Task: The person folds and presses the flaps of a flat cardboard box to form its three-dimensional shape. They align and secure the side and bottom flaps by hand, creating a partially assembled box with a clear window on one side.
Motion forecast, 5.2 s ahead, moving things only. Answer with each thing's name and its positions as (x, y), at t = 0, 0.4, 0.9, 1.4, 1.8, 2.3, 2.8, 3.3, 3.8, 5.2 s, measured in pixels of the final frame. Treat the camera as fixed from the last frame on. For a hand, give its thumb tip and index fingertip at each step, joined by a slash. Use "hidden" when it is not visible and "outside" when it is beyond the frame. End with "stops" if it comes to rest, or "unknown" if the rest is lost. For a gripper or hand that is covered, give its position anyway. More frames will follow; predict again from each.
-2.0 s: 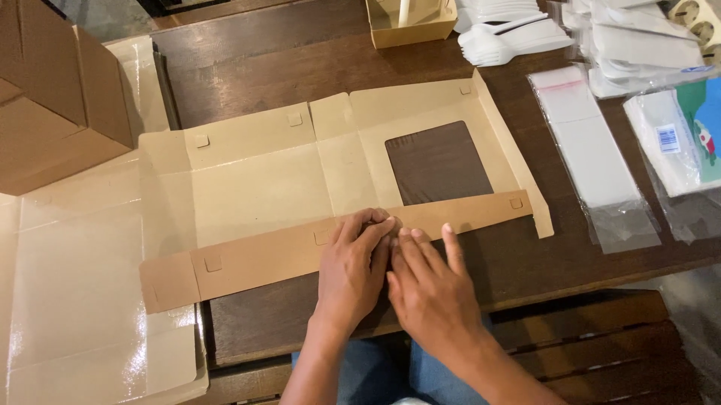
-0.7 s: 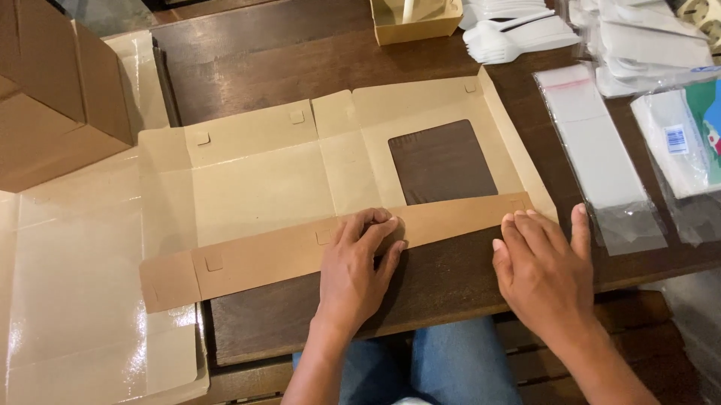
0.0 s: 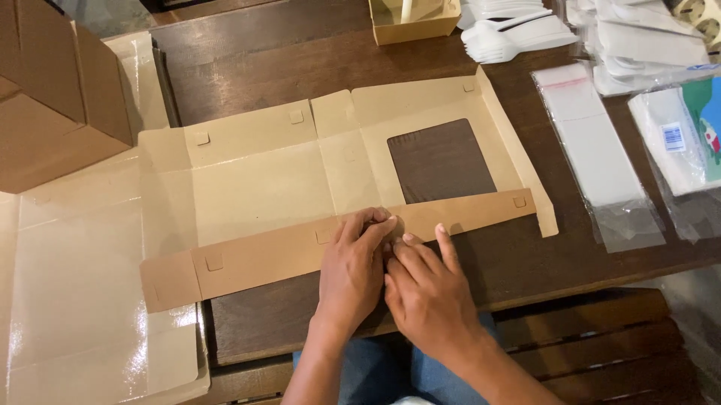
right hand: (392, 273)/(387, 259) (452, 255)/(444, 232) (506, 234)/(503, 210) (497, 236)/(504, 206) (512, 239)/(509, 212) (512, 238)/(508, 214) (512, 237)/(504, 209) (517, 237)/(517, 200) (513, 232)/(511, 200) (487, 248)/(486, 218)

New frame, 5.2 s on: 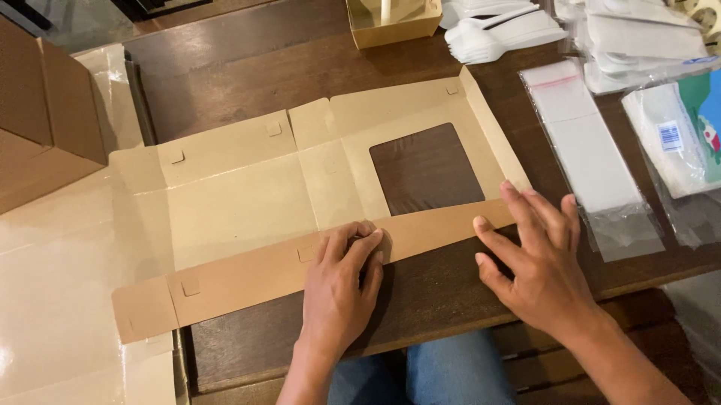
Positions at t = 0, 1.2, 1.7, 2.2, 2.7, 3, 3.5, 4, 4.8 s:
flat cardboard box with clear window: (310, 206) (313, 207) (294, 211) stops
left hand: (373, 257)/(381, 238) (627, 201)/(620, 193) (453, 114)/(454, 103) unknown
right hand: (475, 261)/(474, 230) (402, 285)/(386, 264) (401, 274)/(396, 256) (455, 255)/(451, 240) (486, 250)/(480, 236) (487, 251)/(481, 233) (487, 248)/(486, 224) (372, 290)/(366, 260) (486, 253)/(475, 229)

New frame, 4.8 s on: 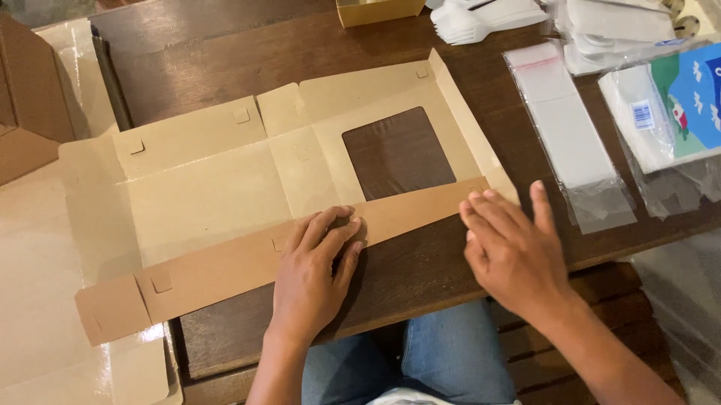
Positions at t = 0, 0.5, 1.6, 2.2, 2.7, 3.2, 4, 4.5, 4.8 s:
flat cardboard box with clear window: (285, 196) (283, 195) (285, 197) (284, 199) (273, 219) (221, 242) (209, 244) (254, 237) (256, 238)
left hand: (356, 243)/(359, 227) (356, 243)/(358, 226) (358, 254)/(354, 229) (222, 315)/(224, 248) (188, 309)/(199, 298) (71, 356)/(108, 359) (441, 271)/(425, 229) (489, 245)/(474, 237) (478, 232)/(471, 222)
right hand: (477, 231)/(466, 207) (488, 230)/(481, 195) (489, 214)/(484, 181) (499, 214)/(484, 186) (491, 221)/(478, 193) (455, 249)/(442, 216) (468, 251)/(438, 213) (492, 246)/(481, 220) (488, 225)/(487, 223)

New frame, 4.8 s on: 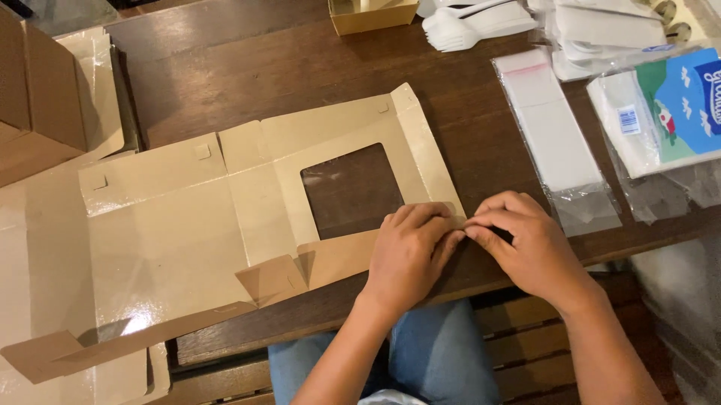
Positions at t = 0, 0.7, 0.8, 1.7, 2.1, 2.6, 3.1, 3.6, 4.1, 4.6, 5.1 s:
left hand: (456, 231)/(449, 221) (440, 229)/(450, 225) (440, 230)/(451, 222) (448, 227)/(449, 221) (443, 229)/(451, 224) (429, 240)/(450, 219) (430, 234)/(452, 219) (436, 235)/(453, 220) (428, 235)/(453, 225) (429, 236)/(455, 226) (438, 235)/(455, 226)
right hand: (467, 225)/(467, 223) (471, 247)/(466, 228) (466, 250)/(458, 234) (470, 250)/(464, 233) (468, 230)/(477, 230) (454, 237)/(485, 230) (458, 236)/(483, 232) (470, 230)/(479, 223) (446, 238)/(474, 216) (455, 235)/(481, 214) (470, 231)/(469, 214)

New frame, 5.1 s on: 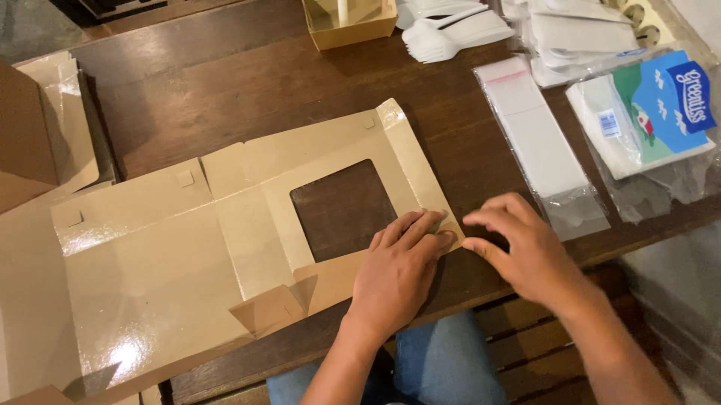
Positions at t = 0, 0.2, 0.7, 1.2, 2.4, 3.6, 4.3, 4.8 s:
right hand: (469, 244)/(467, 226) (469, 258)/(458, 243) (455, 270)/(447, 253) (472, 263)/(468, 243) (469, 264)/(460, 250) (454, 273)/(450, 256) (464, 272)/(454, 246) (465, 266)/(462, 234)

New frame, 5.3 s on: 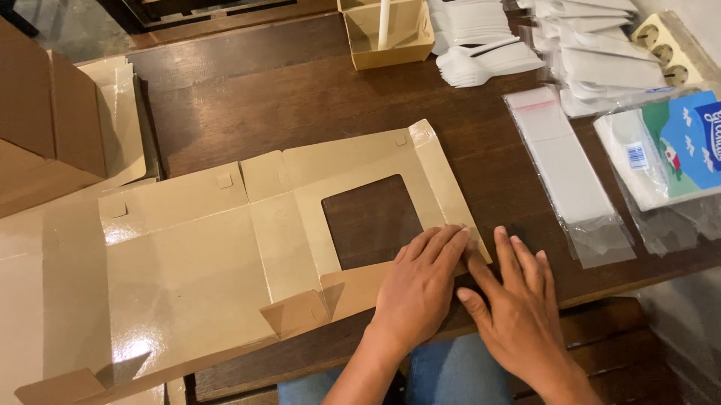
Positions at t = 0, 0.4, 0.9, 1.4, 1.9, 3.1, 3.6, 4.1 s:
flat cardboard box with clear window: (263, 263) (264, 264) (264, 263) (263, 264) (262, 266) (262, 270) (276, 282) (371, 284)
left hand: (454, 267)/(468, 234) (454, 266)/(471, 252) (457, 267)/(473, 254) (461, 272)/(470, 256) (452, 270)/(469, 259) (228, 194)/(207, 192) (206, 259)/(205, 238) (278, 347)/(264, 299)
right hand: (466, 291)/(469, 247) (475, 292)/(486, 245) (477, 295)/(478, 268) (462, 302)/(466, 271) (483, 289)/(487, 263) (495, 341)/(508, 313) unknown

